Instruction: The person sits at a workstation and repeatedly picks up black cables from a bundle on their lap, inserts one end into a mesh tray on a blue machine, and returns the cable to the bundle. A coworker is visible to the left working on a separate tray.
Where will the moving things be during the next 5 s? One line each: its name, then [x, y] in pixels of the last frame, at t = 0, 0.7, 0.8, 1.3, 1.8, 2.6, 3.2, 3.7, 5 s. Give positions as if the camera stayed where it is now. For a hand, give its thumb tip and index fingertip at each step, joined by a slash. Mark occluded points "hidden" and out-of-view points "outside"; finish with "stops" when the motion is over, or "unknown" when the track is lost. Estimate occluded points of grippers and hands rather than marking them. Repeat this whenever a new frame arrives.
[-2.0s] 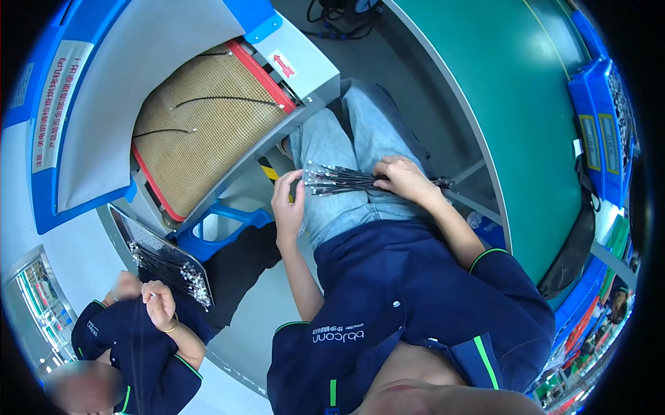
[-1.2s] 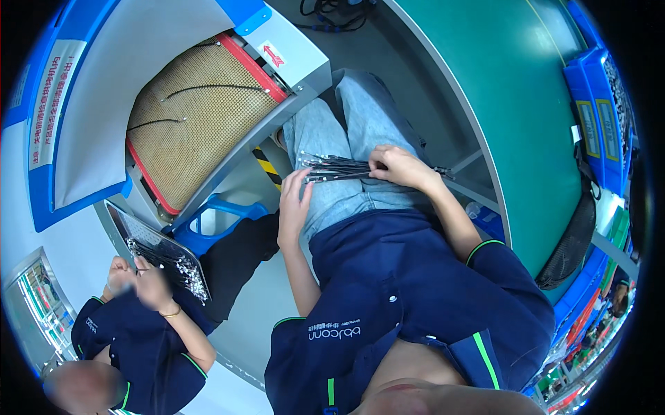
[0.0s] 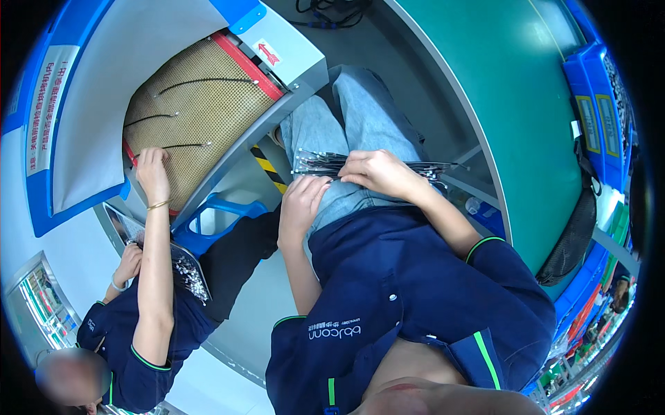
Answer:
black cable with metal ends: [393, 166] [390, 154] [389, 153] [396, 153] [393, 153] [387, 154] [385, 156] [383, 156] [368, 157]
left hand: [329, 186]/[326, 179] [331, 183]/[327, 174] [331, 183]/[326, 175] [331, 181]/[325, 177] [325, 182]/[322, 175] [328, 181]/[325, 178] [326, 184]/[323, 177] [329, 180]/[328, 175] [310, 186]/[308, 182]

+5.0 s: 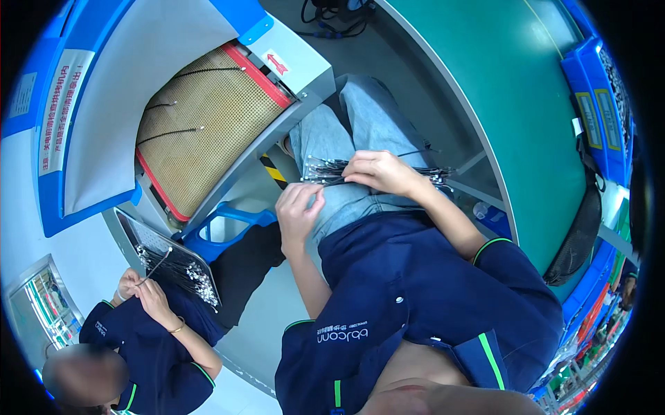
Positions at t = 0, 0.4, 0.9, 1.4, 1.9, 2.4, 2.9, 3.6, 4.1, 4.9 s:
black cable with metal ends: [374, 163] [331, 163] [322, 174] [323, 175] [321, 181] [320, 181] [302, 167] [213, 103] [207, 96] [207, 96]
left hand: [318, 192]/[317, 189] [269, 207]/[266, 205] [259, 213]/[256, 211] [259, 213]/[256, 211] [256, 216]/[253, 213] [253, 218]/[250, 215] [238, 192]/[235, 189] [183, 110]/[180, 108] [200, 136]/[196, 128] [321, 186]/[318, 171]
right hand: [350, 182]/[346, 175] [387, 145]/[386, 138] [382, 149]/[380, 143] [386, 152]/[385, 149] [388, 162]/[388, 155] [386, 163]/[387, 156] [379, 156]/[382, 148] [280, 120]/[282, 112] [345, 153]/[343, 141] [375, 182]/[380, 176]

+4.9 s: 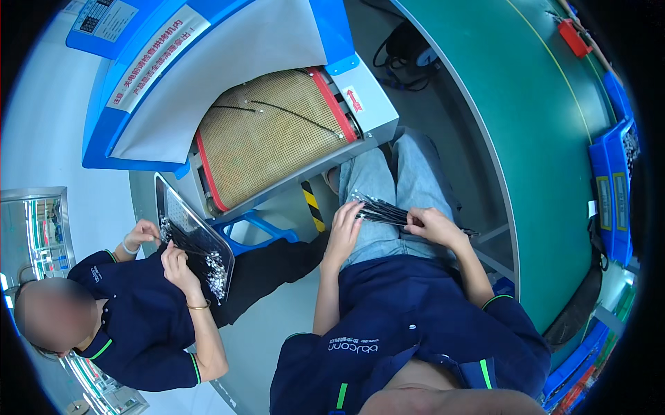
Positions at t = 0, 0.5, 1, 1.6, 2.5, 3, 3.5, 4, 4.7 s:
black cable with metal ends: hidden hidden [434, 218] [437, 213] [433, 217] [433, 217] [429, 218] [377, 213] [370, 211]
left hand: [360, 219]/[360, 206] [365, 227]/[364, 218] [382, 232]/[380, 225] [383, 233]/[383, 233] [381, 235]/[377, 230] [379, 233]/[380, 227] [371, 231]/[373, 226] [315, 229]/[313, 227] [302, 234]/[299, 232]
right hand: [407, 229]/[413, 224] [408, 224]/[407, 218] [398, 229]/[395, 223] [397, 227]/[395, 221] [394, 232]/[391, 226] [393, 232]/[392, 225] [395, 229]/[393, 223] [431, 209]/[431, 202] [432, 204]/[430, 197]

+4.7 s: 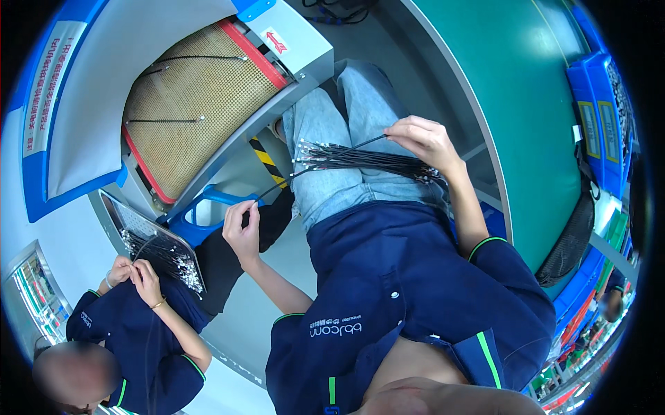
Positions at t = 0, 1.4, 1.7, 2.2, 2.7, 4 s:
black cable with metal ends: [320, 162] [242, 122] [207, 92] [200, 84] [197, 75] [197, 75]
left hand: [254, 204]/[250, 203] [196, 144]/[193, 141] [172, 109]/[170, 107] [167, 98]/[161, 90] [323, 189]/[324, 219] [382, 267]/[350, 265]
right hand: [392, 140]/[388, 133] [335, 115]/[337, 110] [289, 95]/[290, 88] [281, 91]/[279, 81] [354, 166]/[350, 158] [350, 170]/[355, 182]

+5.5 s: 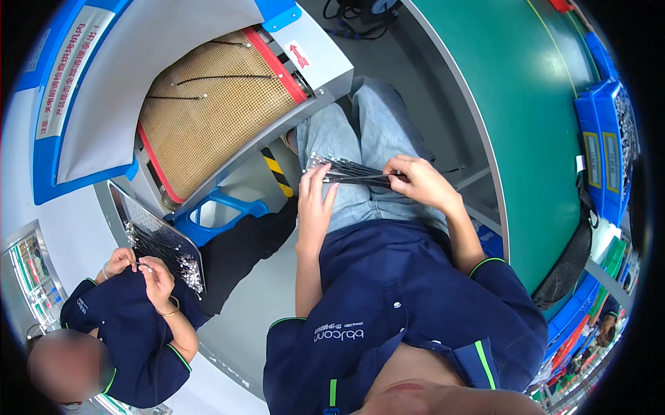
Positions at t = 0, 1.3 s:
black cable with metal ends: [393, 178] [412, 169]
left hand: [333, 184]/[327, 166] [340, 194]/[339, 187]
right hand: [394, 180]/[389, 173] [377, 189]/[371, 182]

